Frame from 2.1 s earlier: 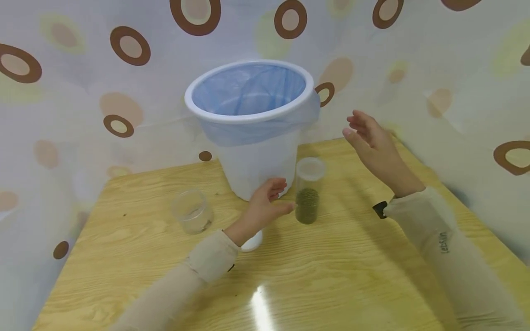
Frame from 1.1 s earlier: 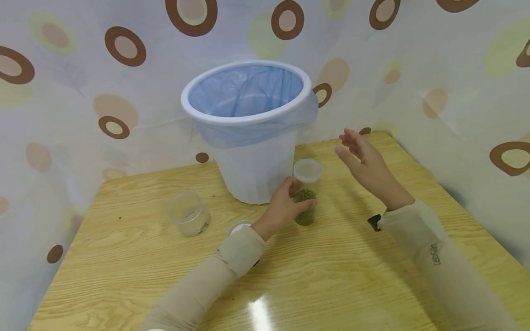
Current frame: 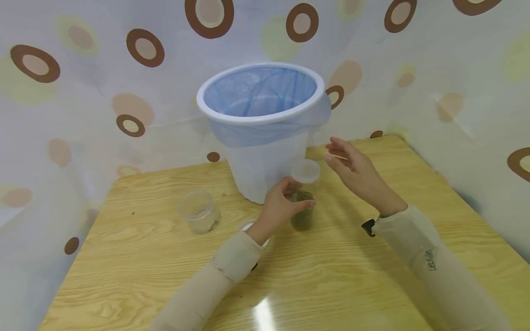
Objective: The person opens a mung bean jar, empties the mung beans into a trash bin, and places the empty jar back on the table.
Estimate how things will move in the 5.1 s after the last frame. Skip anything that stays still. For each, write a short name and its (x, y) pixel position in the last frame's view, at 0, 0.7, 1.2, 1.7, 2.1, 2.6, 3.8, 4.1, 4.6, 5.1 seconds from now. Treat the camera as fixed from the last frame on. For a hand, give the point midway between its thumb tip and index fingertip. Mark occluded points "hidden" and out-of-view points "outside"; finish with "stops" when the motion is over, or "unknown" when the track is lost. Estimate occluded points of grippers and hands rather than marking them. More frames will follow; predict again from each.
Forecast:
tall lidded jar of mung beans: (304, 195) (282, 195) (279, 193) (281, 192) (285, 194) (286, 197) (292, 219) (281, 196) stops
left hand: (313, 192) (296, 194) (290, 189) (289, 190) (291, 193) (293, 197) (305, 213) (292, 196) (285, 190) (289, 194)
right hand: (332, 148) (314, 151) (308, 157) (299, 174) (300, 179) (300, 181) (303, 189) (298, 171) stops

